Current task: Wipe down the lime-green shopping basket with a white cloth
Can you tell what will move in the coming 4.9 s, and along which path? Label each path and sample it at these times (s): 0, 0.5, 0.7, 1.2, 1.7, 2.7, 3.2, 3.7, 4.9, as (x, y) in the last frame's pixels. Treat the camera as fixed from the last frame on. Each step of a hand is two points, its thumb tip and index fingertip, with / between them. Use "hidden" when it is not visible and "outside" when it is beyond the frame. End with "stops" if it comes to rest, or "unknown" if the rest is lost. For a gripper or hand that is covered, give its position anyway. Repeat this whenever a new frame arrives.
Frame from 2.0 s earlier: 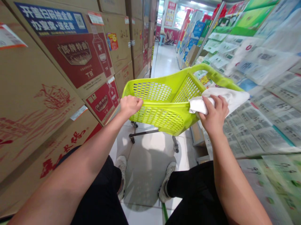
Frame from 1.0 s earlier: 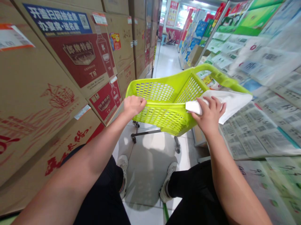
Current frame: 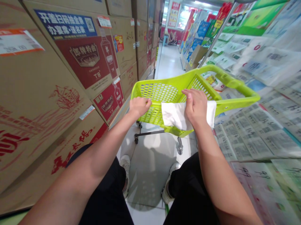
lime-green wheeled shopping basket: (179, 98) (179, 99) (180, 99) (179, 98) (178, 97) (183, 93) (180, 89) (179, 94) (169, 88)
white cloth: (186, 116) (171, 112) (171, 113) (186, 112) (181, 112) (185, 111) (198, 107) (211, 107) (195, 109)
left hand: (150, 100)/(147, 105) (150, 98)/(146, 105) (153, 102)/(147, 107) (151, 101)/(149, 106) (150, 99)/(146, 105) (159, 99)/(156, 91) (167, 92)/(163, 96) (183, 99)/(182, 92) (167, 86)/(164, 95)
right hand: (188, 96)/(180, 94) (156, 107)/(160, 106) (159, 108)/(162, 107) (176, 107)/(179, 106) (173, 104)/(175, 105) (206, 110)/(212, 98) (239, 99)/(232, 91) (241, 96)/(235, 83) (208, 115)/(201, 101)

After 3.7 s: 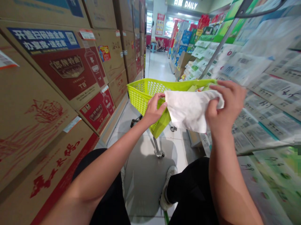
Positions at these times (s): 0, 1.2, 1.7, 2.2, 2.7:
lime-green wheeled shopping basket: (162, 99) (149, 95) (150, 92) (131, 110) (154, 103)
white cloth: (190, 109) (175, 112) (158, 110) (168, 91) (175, 105)
left hand: (167, 103)/(165, 97) (149, 92)/(149, 101) (142, 94)/(140, 97) (136, 74)/(132, 69) (147, 89)/(138, 104)
right hand: (212, 98)/(207, 87) (185, 118)/(179, 105) (188, 101)/(187, 97) (200, 80)/(198, 63) (174, 93)/(171, 92)

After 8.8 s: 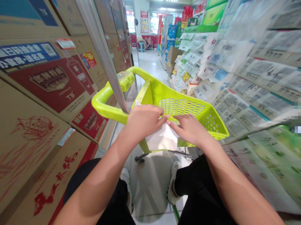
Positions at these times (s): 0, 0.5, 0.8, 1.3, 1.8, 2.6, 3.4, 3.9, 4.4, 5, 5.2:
lime-green wheeled shopping basket: (168, 114) (162, 112) (161, 113) (163, 114) (161, 114) (162, 114) (157, 108) (154, 109) (158, 109) stops
white cloth: (161, 134) (173, 126) (169, 134) (165, 132) (171, 132) (169, 135) (158, 129) (169, 126) (160, 127) (164, 126) (157, 127)
left hand: (166, 116)/(159, 118) (161, 122)/(158, 119) (161, 130)/(160, 121) (149, 97)/(152, 102) (157, 121)/(159, 123) (165, 128)/(145, 123) (151, 110)/(141, 111) (149, 109)/(141, 110) (145, 108)/(137, 108) (143, 104)/(138, 107) (145, 102)/(140, 105)
right hand: (164, 123)/(170, 123) (185, 114)/(187, 115) (183, 114)/(185, 110) (175, 132)/(178, 131) (183, 130)/(186, 134) (162, 125)/(170, 128) (149, 120)/(152, 111) (169, 118)/(172, 120) (157, 118)/(166, 122) (158, 120)/(169, 121) (148, 118)/(159, 119)

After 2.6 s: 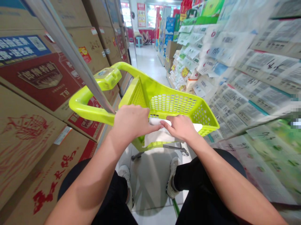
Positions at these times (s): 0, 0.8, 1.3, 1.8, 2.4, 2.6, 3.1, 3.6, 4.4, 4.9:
lime-green wheeled shopping basket: (160, 110) (154, 104) (151, 105) (156, 105) (156, 104) (158, 105) (151, 103) (143, 98) (135, 98) (139, 101)
white cloth: (167, 131) (156, 125) (167, 123) (158, 124) (163, 122) (155, 124) (171, 129) (155, 132) (155, 124) (156, 128)
left hand: (163, 125)/(143, 120) (149, 106)/(138, 107) (146, 105)/(138, 107) (143, 104)/(134, 105) (140, 100)/(136, 104) (143, 98)/(137, 101) (125, 89)/(124, 85) (142, 108)/(132, 97) (135, 112)/(137, 111) (135, 117)/(125, 104)
right hand: (160, 121)/(168, 124) (146, 117)/(150, 108) (167, 114)/(171, 116) (155, 114)/(164, 118) (156, 116)/(167, 118) (146, 115)/(157, 116) (171, 126)/(176, 125) (154, 130)/(163, 127) (173, 105)/(169, 100) (144, 130)/(150, 130)

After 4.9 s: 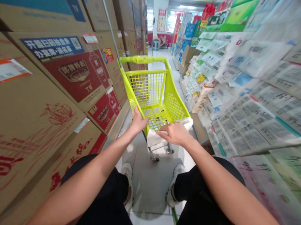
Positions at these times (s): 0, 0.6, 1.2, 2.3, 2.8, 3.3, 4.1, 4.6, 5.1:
lime-green wheeled shopping basket: (154, 103) (154, 102) (162, 102) (172, 107) (169, 105) (169, 104) (166, 105) (163, 104) (163, 105)
white cloth: (168, 133) (164, 132) (164, 136) (167, 142) (162, 139) (162, 139) (153, 142) (166, 126) (178, 117)
left hand: (148, 118)/(141, 104) (142, 114)/(142, 99) (144, 115)/(146, 100) (150, 118)/(155, 104) (144, 114)/(150, 100) (144, 115)/(150, 100) (143, 129)/(137, 129) (154, 127)/(149, 132) (164, 138)/(162, 124)
right hand: (156, 133)/(161, 133) (158, 132)/(166, 129) (155, 137)/(164, 135) (150, 139)/(158, 137) (152, 139)/(158, 138) (152, 139)/(157, 138) (161, 135)/(162, 135) (184, 102)/(181, 103) (188, 100)/(185, 97)

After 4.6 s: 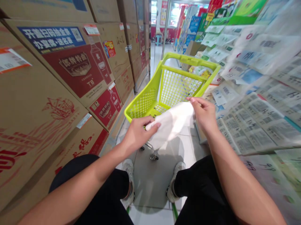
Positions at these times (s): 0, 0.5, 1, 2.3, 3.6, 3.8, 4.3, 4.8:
lime-green wheeled shopping basket: (168, 100) (168, 102) (166, 101) (183, 102) (181, 101) (181, 102) (181, 101) (184, 104)
white cloth: (171, 123) (182, 114) (185, 110) (174, 117) (186, 114) (206, 107) (209, 108) (204, 114)
left hand: (159, 124)/(153, 129) (168, 135)/(166, 121) (161, 131)/(153, 134) (151, 114)/(152, 109) (152, 111)/(151, 114) (155, 117)/(149, 117) (150, 119)/(145, 117) (156, 119)/(150, 116)
right hand: (191, 99)/(187, 100) (193, 96)/(190, 94) (174, 111)/(175, 112) (176, 109)/(176, 106) (176, 107)/(179, 111) (188, 104)/(189, 107) (192, 106)/(192, 105) (191, 111)/(191, 109)

